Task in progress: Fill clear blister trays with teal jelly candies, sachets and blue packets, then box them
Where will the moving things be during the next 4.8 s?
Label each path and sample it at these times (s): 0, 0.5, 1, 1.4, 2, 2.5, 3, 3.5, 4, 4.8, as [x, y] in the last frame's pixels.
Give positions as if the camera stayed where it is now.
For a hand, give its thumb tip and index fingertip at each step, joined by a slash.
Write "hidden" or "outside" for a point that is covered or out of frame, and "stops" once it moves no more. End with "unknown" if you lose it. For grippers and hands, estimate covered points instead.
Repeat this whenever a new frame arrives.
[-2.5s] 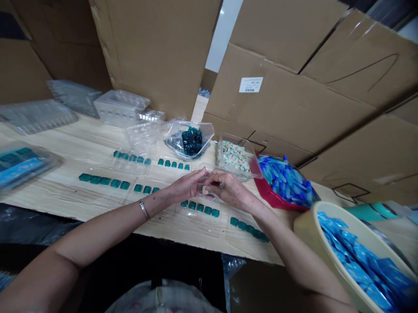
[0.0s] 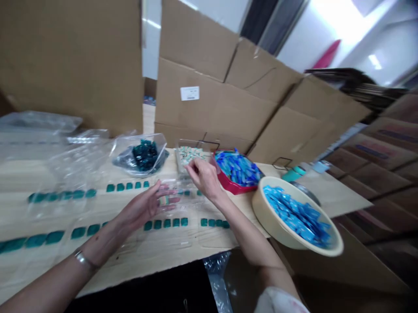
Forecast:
clear blister tray: [176, 195] [182, 195] [178, 199] [195, 211] [208, 226] [208, 235] outside hidden hidden outside
small pastel striped sachet: [165, 201] [167, 201] [164, 204] [173, 213] [184, 231] [185, 242] outside hidden hidden hidden
slim blue tube: hidden hidden [211, 166] [196, 193] [199, 205] [198, 213] [23, 285] hidden hidden outside
shiny blue packet: hidden hidden hidden hidden hidden [222, 238] [73, 295] outside outside outside
clear tray with five teal jellies: [30, 242] [30, 242] [30, 242] [30, 242] [30, 242] [30, 242] [30, 242] [30, 242] outside outside
left hand: [165, 183]/[173, 186] [168, 186]/[174, 187] [165, 183]/[173, 187] [179, 196]/[184, 194] [188, 211]/[192, 210] [186, 216]/[194, 214] outside/[8, 303] unknown
right hand: [187, 170]/[184, 167] [230, 160]/[230, 162] [228, 171]/[225, 170] [222, 197]/[217, 190] [280, 193]/[280, 194] [221, 239]/[208, 235] [111, 220]/[109, 220] outside/[3, 249] outside outside

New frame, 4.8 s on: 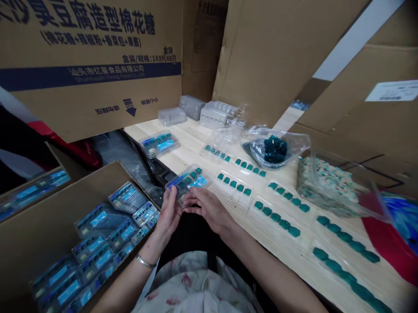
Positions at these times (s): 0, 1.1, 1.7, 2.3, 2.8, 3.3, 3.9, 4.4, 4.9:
clear blister tray: [187, 184] [162, 140] [163, 142] [163, 142] [163, 142] hidden hidden hidden hidden
shiny blue packet: [197, 183] [166, 140] [166, 142] [166, 142] [166, 142] hidden hidden hidden hidden
clear tray with five teal jellies: [188, 178] [160, 131] [163, 135] [163, 135] [163, 135] hidden hidden hidden hidden
clear blister tray: hidden hidden [224, 137] [241, 141] [298, 190] [319, 210] [313, 206] [313, 207] [322, 213]
right hand: [194, 189]/[190, 192] [174, 131]/[171, 135] [197, 145]/[199, 143] [262, 153]/[251, 148] [385, 204]/[370, 200] [364, 184]/[351, 181] [349, 179]/[341, 178] [346, 166]/[337, 168] [333, 168]/[327, 168]

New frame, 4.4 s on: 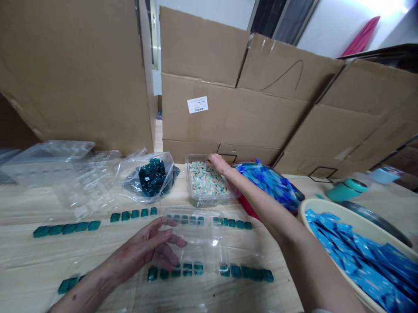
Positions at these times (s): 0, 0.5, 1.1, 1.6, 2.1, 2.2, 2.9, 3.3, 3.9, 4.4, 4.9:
right hand: [208, 163]/[206, 165] [204, 167]/[203, 168] [210, 167]/[205, 167] [212, 170]/[206, 169] [209, 171]/[202, 170] [208, 172]/[202, 171] [210, 180]/[205, 179] [210, 183]/[206, 180] [209, 183]/[204, 180] [209, 184]/[205, 181] [208, 186]/[202, 183]

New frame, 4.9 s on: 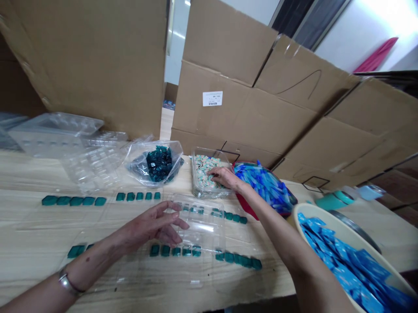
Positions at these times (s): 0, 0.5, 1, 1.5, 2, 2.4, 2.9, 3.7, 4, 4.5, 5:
clear blister tray: [195, 221] [195, 221] [195, 221] [195, 221] [195, 221] [193, 218] [180, 217] [177, 221] [176, 218] [176, 215] [188, 220]
small pastel striped sachet: hidden hidden hidden hidden hidden [213, 171] [171, 216] [165, 225] [166, 223] [164, 223] [172, 224]
left hand: [179, 213]/[179, 210] [178, 213]/[179, 211] [178, 214]/[180, 211] [178, 214]/[180, 211] [178, 213]/[179, 210] [178, 209]/[178, 209] [169, 202]/[179, 205] [168, 206]/[178, 209] [167, 205]/[175, 208] [167, 201]/[173, 202] [175, 211]/[181, 209]
right hand: [211, 179]/[205, 176] [210, 179]/[206, 176] [210, 177]/[206, 174] [210, 178]/[206, 176] [209, 178]/[207, 176] [212, 172]/[212, 170] [175, 220]/[176, 210] [170, 223]/[165, 221] [169, 222]/[168, 220] [172, 225]/[165, 226] [217, 174]/[213, 167]

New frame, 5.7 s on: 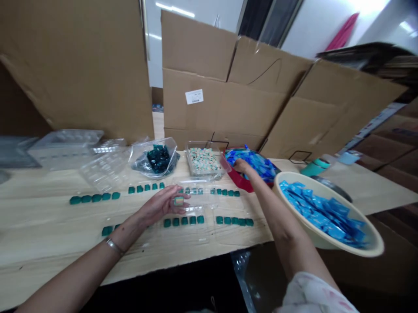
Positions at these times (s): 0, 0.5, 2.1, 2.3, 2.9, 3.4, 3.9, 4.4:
clear blister tray: [192, 195] [187, 200] [192, 200] [195, 199] [133, 217] outside [7, 311] outside
small pastel striped sachet: [179, 201] [177, 206] [179, 205] [179, 202] [109, 238] outside outside outside
slim blue tube: hidden [213, 171] [195, 186] [194, 181] [133, 193] outside outside outside
shiny blue packet: hidden hidden [286, 170] [220, 192] [147, 217] outside [38, 293] [37, 300]
clear tray with five teal jellies: [95, 198] [95, 198] [95, 198] [95, 198] [95, 198] [95, 198] [75, 211] [76, 214]
left hand: [179, 190]/[182, 190] [178, 191]/[183, 190] [179, 193]/[184, 191] [179, 190]/[184, 188] [104, 222]/[116, 209] outside outside outside
right hand: [233, 170]/[232, 171] [222, 173]/[217, 169] [285, 173]/[289, 175] [230, 188]/[231, 190] [195, 192]/[192, 192] [92, 214]/[95, 202] [71, 229]/[77, 224] [61, 236]/[61, 239]

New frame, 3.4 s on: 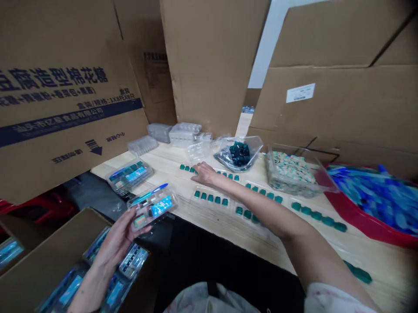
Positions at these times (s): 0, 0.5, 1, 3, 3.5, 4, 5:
clear blister tray: [153, 207] [163, 206] [161, 214] [128, 173] [129, 172] [129, 172] hidden
small pastel striped sachet: [140, 221] [154, 219] [155, 226] hidden hidden hidden hidden
slim blue tube: [150, 194] [157, 197] [155, 203] hidden hidden hidden hidden
shiny blue packet: [161, 207] [172, 206] [170, 209] [133, 171] [135, 170] [135, 170] hidden
clear tray with five teal jellies: [192, 170] [184, 173] [184, 174] [124, 166] [125, 166] [125, 166] hidden
clear blister tray: hidden hidden hidden hidden [197, 155] [204, 148] [287, 198]
left hand: [139, 213]/[143, 206] [148, 211]/[154, 209] [148, 220]/[150, 215] unknown
right hand: [193, 178]/[194, 172] [183, 182]/[184, 181] [178, 184]/[177, 186] [138, 160]/[141, 163] [181, 161]/[183, 159] [218, 156]/[214, 146] [312, 182]/[303, 170]

